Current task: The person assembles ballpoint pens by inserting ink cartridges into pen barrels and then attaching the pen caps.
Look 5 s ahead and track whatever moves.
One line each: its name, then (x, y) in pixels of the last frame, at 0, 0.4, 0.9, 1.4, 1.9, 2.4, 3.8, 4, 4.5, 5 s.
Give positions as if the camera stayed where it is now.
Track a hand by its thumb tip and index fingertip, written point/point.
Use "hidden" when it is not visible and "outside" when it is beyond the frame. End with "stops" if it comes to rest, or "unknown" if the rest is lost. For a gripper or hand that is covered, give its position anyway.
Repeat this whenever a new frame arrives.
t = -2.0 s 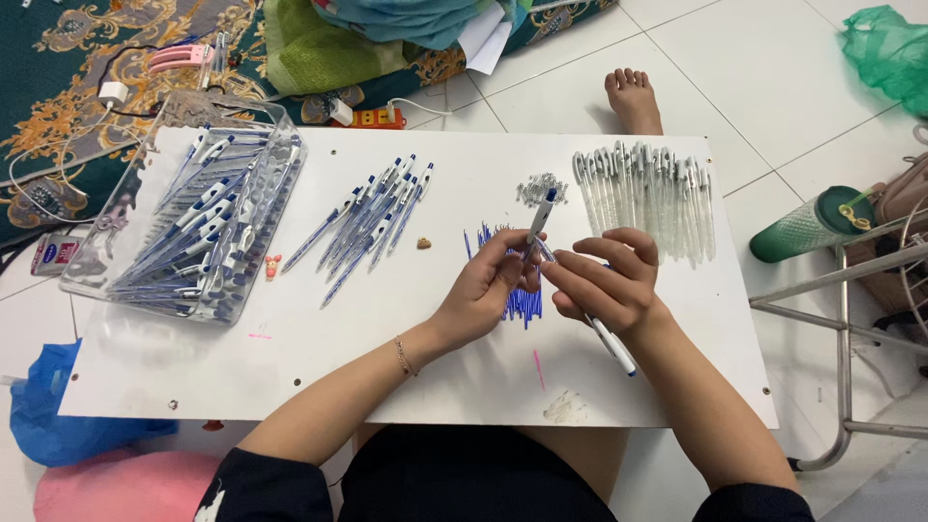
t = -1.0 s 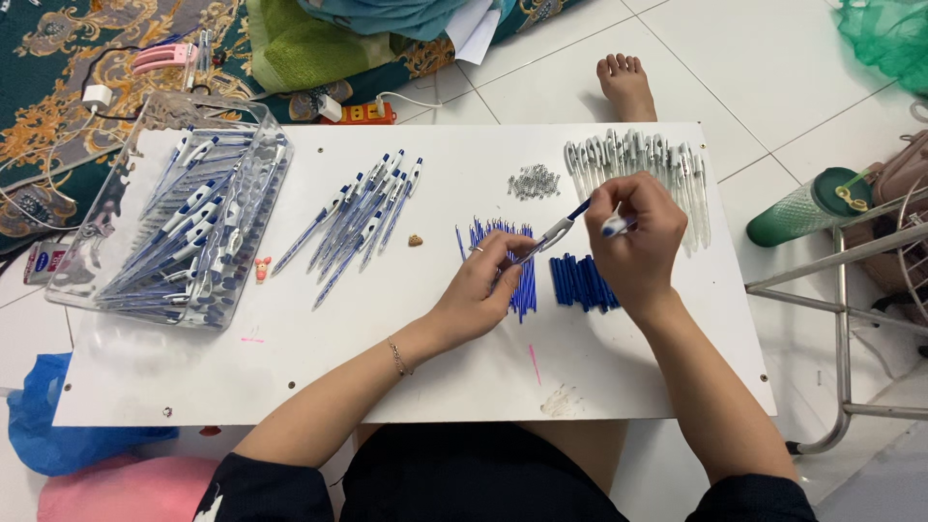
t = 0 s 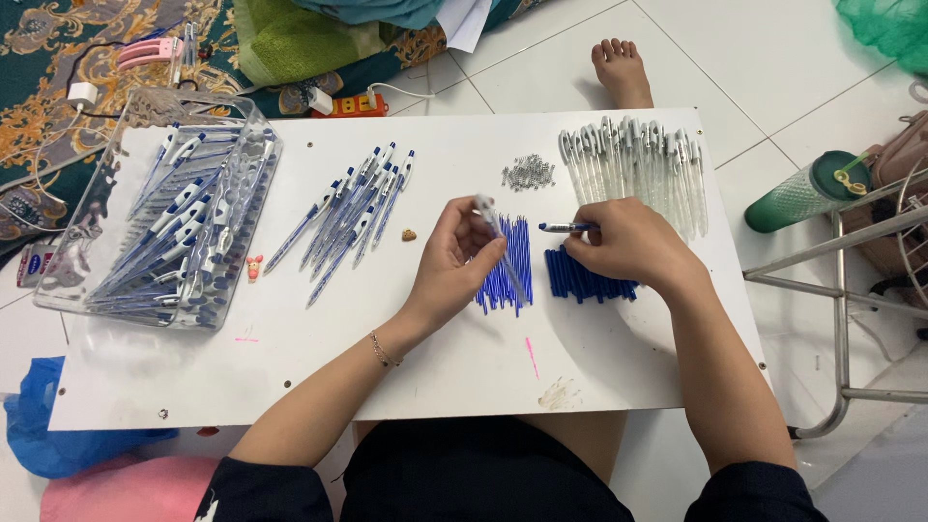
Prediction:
blue and white ballpoint pen: (577, 228) (575, 256) (745, 179) (641, 160) (529, 265) (535, 153) (569, 197) (569, 197) (599, 180) (574, 285)
clear pen barrel with white clip: (502, 249) (496, 226) (650, 167) (633, 217) (594, 220) (563, 222) hidden hidden hidden hidden
blue ink cartridge: hidden hidden (533, 227) (500, 224) (461, 207) hidden hidden hidden hidden hidden
clear pen barrel with white clip: (393, 199) (393, 199) (393, 199) (393, 199) (393, 199) (393, 199) (393, 199) (383, 187) (404, 182) (479, 203)
left hand: (501, 242)/(494, 205) (484, 224)/(463, 211) (511, 251)/(527, 254) (477, 231)/(481, 234) (454, 245)/(464, 216) (467, 256)/(462, 240) (398, 230)/(382, 211) (392, 227)/(385, 210) (405, 212)/(406, 186) (493, 235)/(517, 229)
right hand: (579, 245)/(579, 240) (538, 247)/(522, 225) (715, 127)/(696, 136) (617, 152)/(607, 171) (534, 270)/(534, 264) (532, 170)/(547, 180) (578, 201)/(567, 175) (581, 204)/(569, 180) (603, 156)/(589, 144) (518, 248)/(528, 243)

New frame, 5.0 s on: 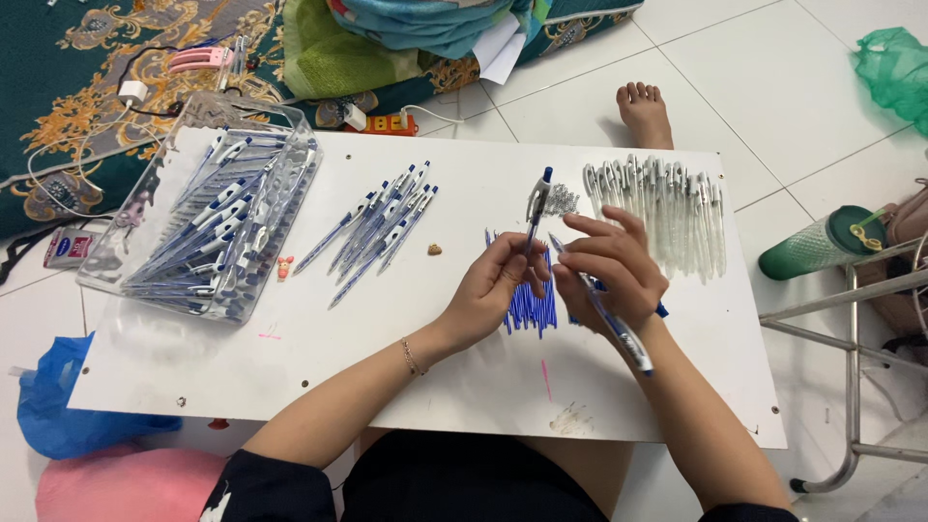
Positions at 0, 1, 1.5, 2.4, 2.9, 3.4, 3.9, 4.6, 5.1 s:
blue and white ballpoint pen: (602, 307) (597, 307) (600, 294) (677, 264) (683, 257) (669, 213) (587, 279) (589, 258) (671, 185)
clear pen barrel with white clip: (535, 218) (533, 234) (544, 230) (570, 244) (576, 241) (559, 233) (536, 242) (523, 222) (603, 226)
dark blue pen plunger: (548, 173) (549, 184) (549, 190) (594, 216) (610, 206) (632, 245) hidden hidden hidden
left hand: (523, 254)/(546, 251) (521, 262)/(532, 258) (531, 273)/(546, 267) (532, 278)/(541, 277) (536, 278)/(546, 273) (540, 277)/(554, 260) (506, 279)/(522, 236) (494, 232)/(481, 218) (532, 277)/(549, 272)
right hand: (550, 267)/(559, 264) (544, 251)/(552, 255) (546, 253)/(559, 255) (615, 205)/(593, 179) (632, 192)/(615, 196) (636, 213)/(630, 226) (601, 290)/(615, 293) (558, 238)/(546, 229) (652, 181)/(625, 199)

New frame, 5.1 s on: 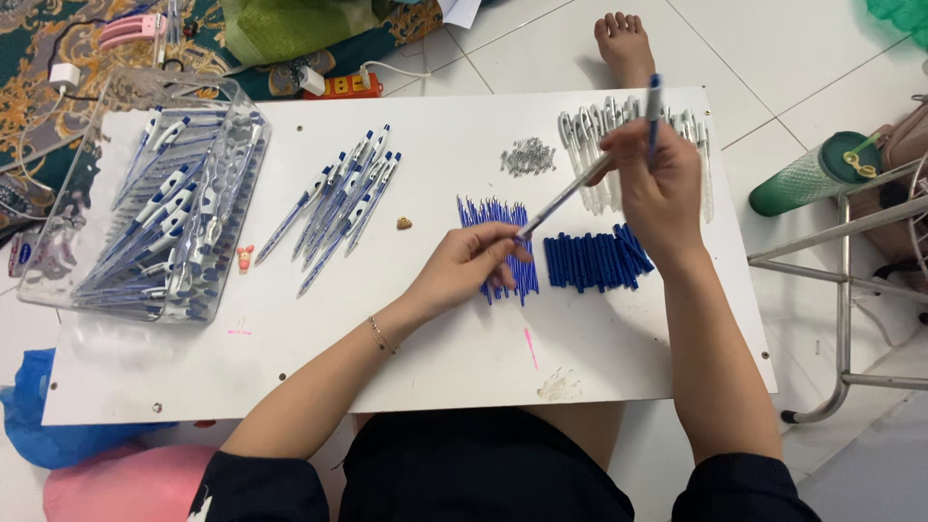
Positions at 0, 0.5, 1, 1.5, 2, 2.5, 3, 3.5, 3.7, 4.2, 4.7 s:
blue and white ballpoint pen: (652, 130) (742, 103) (567, 142) (505, 133) (640, 110) (647, 152) (599, 179) (682, 161) (601, 234) (591, 264) (588, 278)
clear pen barrel with white clip: (573, 188) (649, 193) (630, 201) (613, 209) (597, 216) (627, 110) hidden hidden hidden hidden hidden
clear pen barrel with white clip: (374, 202) (374, 202) (374, 202) (374, 202) (374, 202) (396, 195) (418, 188) (440, 181) (484, 206) (495, 213) (499, 220)
dark blue pen plunger: hidden hidden hidden hidden hidden hidden hidden hidden (484, 146) (501, 165) (509, 169)
left hand: (511, 243)/(529, 236) (517, 255)/(525, 256) (491, 269)/(482, 275) (482, 258)/(462, 276) (488, 262)/(466, 258) (390, 204)/(377, 182) (375, 208)/(379, 198) (429, 194)/(432, 168) (485, 212)/(501, 182) (489, 232)/(516, 195) (493, 239)/(521, 205)
right hand: (631, 127)/(603, 150) (717, 97)/(679, 125) (560, 154)/(575, 174) (511, 147)/(521, 142) (624, 126)/(596, 157) (635, 118)/(636, 120) (603, 182)/(606, 174) (663, 158)/(597, 158) (531, 217)/(536, 208) (519, 232)/(525, 230) (514, 238)/(514, 237)

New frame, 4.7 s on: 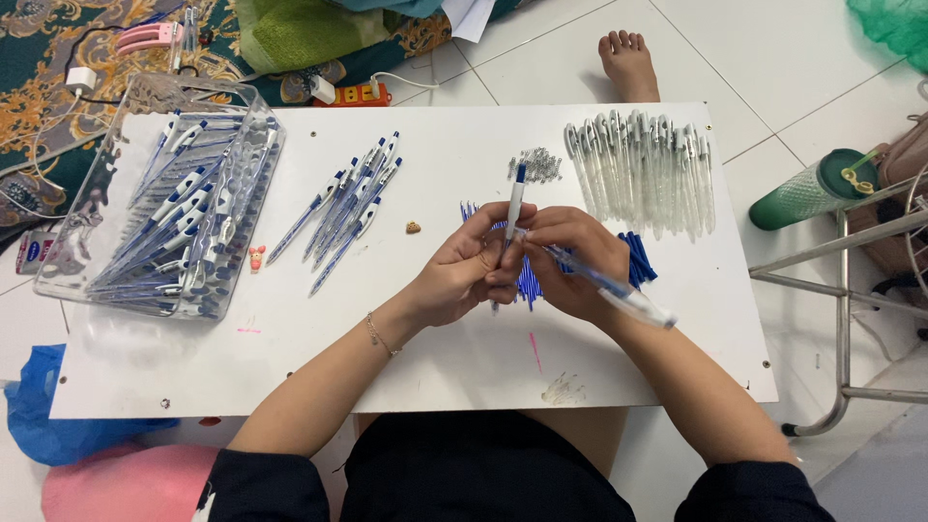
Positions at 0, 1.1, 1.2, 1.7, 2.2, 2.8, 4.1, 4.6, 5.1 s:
blue and white ballpoint pen: (597, 280) (583, 197) (582, 195) (590, 189) (656, 231) (785, 185) (608, 82) (648, 227) (609, 219)
clear pen barrel with white clip: (512, 220) (502, 251) (496, 250) (480, 258) (545, 210) (680, 208) (594, 183) hidden hidden
dark blue pen plunger: (521, 173) (559, 256) (559, 257) hidden hidden hidden hidden hidden hidden
left hand: (503, 241)/(531, 209) (500, 234)/(535, 205) (499, 227)/(539, 207) (499, 227)/(517, 214) (493, 214)/(501, 212) (523, 255)/(540, 271) (493, 254)/(472, 274) (390, 220)/(382, 214) (383, 222)/(377, 200)
right hand: (525, 240)/(525, 238) (571, 248)/(581, 252) (570, 246)/(581, 250) (577, 238)/(580, 233) (555, 209)/(548, 199) (724, 121)/(685, 157) (576, 118)/(581, 141) (614, 160)/(612, 159) (625, 195)/(592, 180)

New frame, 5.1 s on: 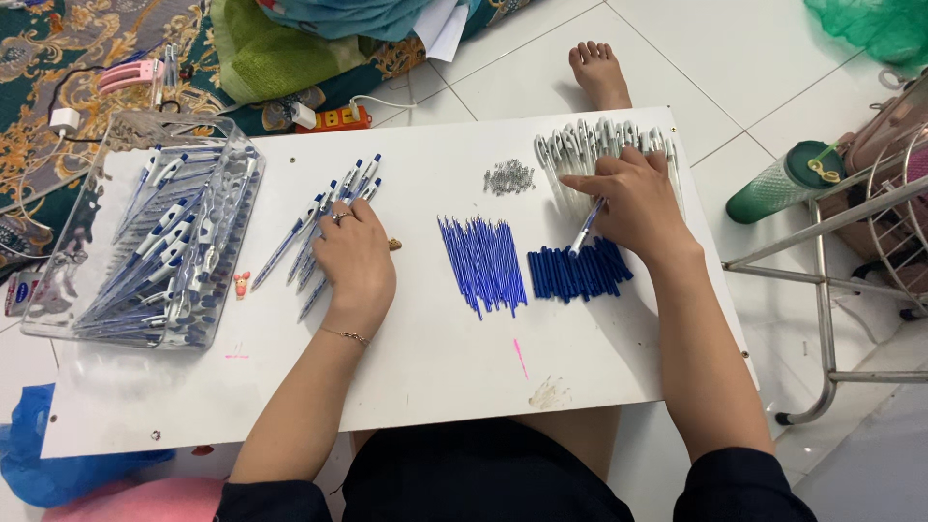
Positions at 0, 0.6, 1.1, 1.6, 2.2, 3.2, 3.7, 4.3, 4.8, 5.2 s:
blue and white ballpoint pen: (589, 225) (591, 220) (579, 225) (577, 214) (558, 296) (606, 232) (617, 222) (643, 183) (554, 219) (607, 202)
clear pen barrel with white clip: hidden hidden (349, 267) (438, 207) (480, 245) (502, 264) (496, 297) (485, 285) (493, 233) (524, 217)
dark blue pen plunger: hidden hidden hidden (451, 182) (481, 194) (526, 226) (537, 233) (571, 221) hidden hidden
left hand: (365, 242)/(358, 221) (386, 243)/(363, 209) (391, 230)/(386, 201) (430, 218)/(438, 189) (488, 248)/(490, 209) (510, 276)/(519, 238) (504, 293)/(528, 243) (499, 277)/(515, 221) (455, 215)/(454, 213) (487, 240)/(499, 238)
right hand: (603, 200)/(569, 187) (581, 204)/(595, 205) (591, 233)/(595, 227) (585, 213)/(594, 204) (493, 257)/(512, 262) (530, 208)/(526, 213) (539, 199)/(531, 216) (581, 174)/(578, 192) (547, 238)/(547, 236) (530, 211)/(526, 203)

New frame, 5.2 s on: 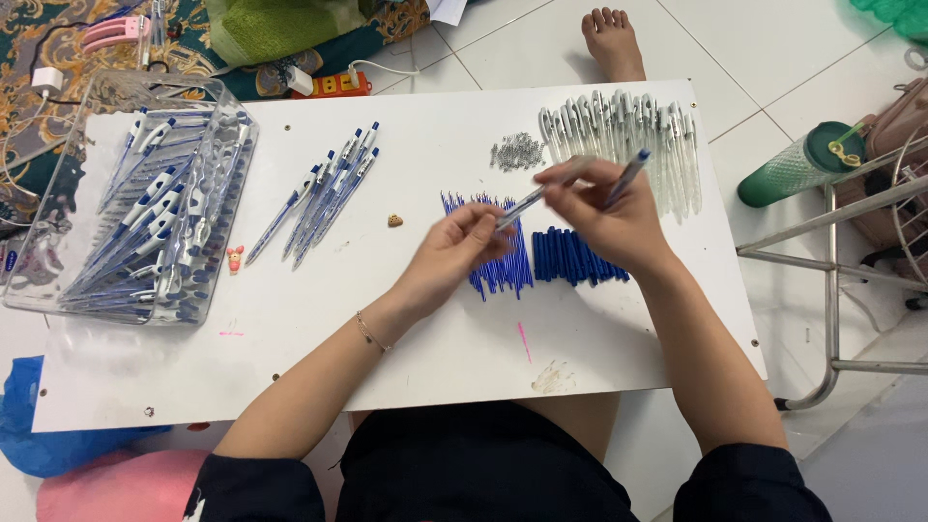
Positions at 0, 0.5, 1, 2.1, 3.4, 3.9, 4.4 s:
blue and white ballpoint pen: (624, 181) (751, 125) (532, 122) (579, 187) (554, 277) (560, 275) (630, 229)
clear pen barrel with white clip: (536, 196) (672, 136) (557, 198) hidden hidden hidden hidden
blue and white ballpoint pen: hidden hidden hidden hidden (491, 189) (506, 192) (519, 202)
left hand: (494, 219)/(506, 217) (516, 252)/(528, 259) (475, 255)/(466, 267) (374, 198)/(359, 183) (477, 218)/(505, 216) (492, 229)/(512, 218) (494, 230)/(515, 227)
right hand: (542, 189)/(538, 181) (684, 104)/(677, 120) (514, 161)/(541, 172) (572, 160)/(570, 138) (507, 232)/(511, 234) (510, 221)/(513, 223) (591, 168)/(563, 150)

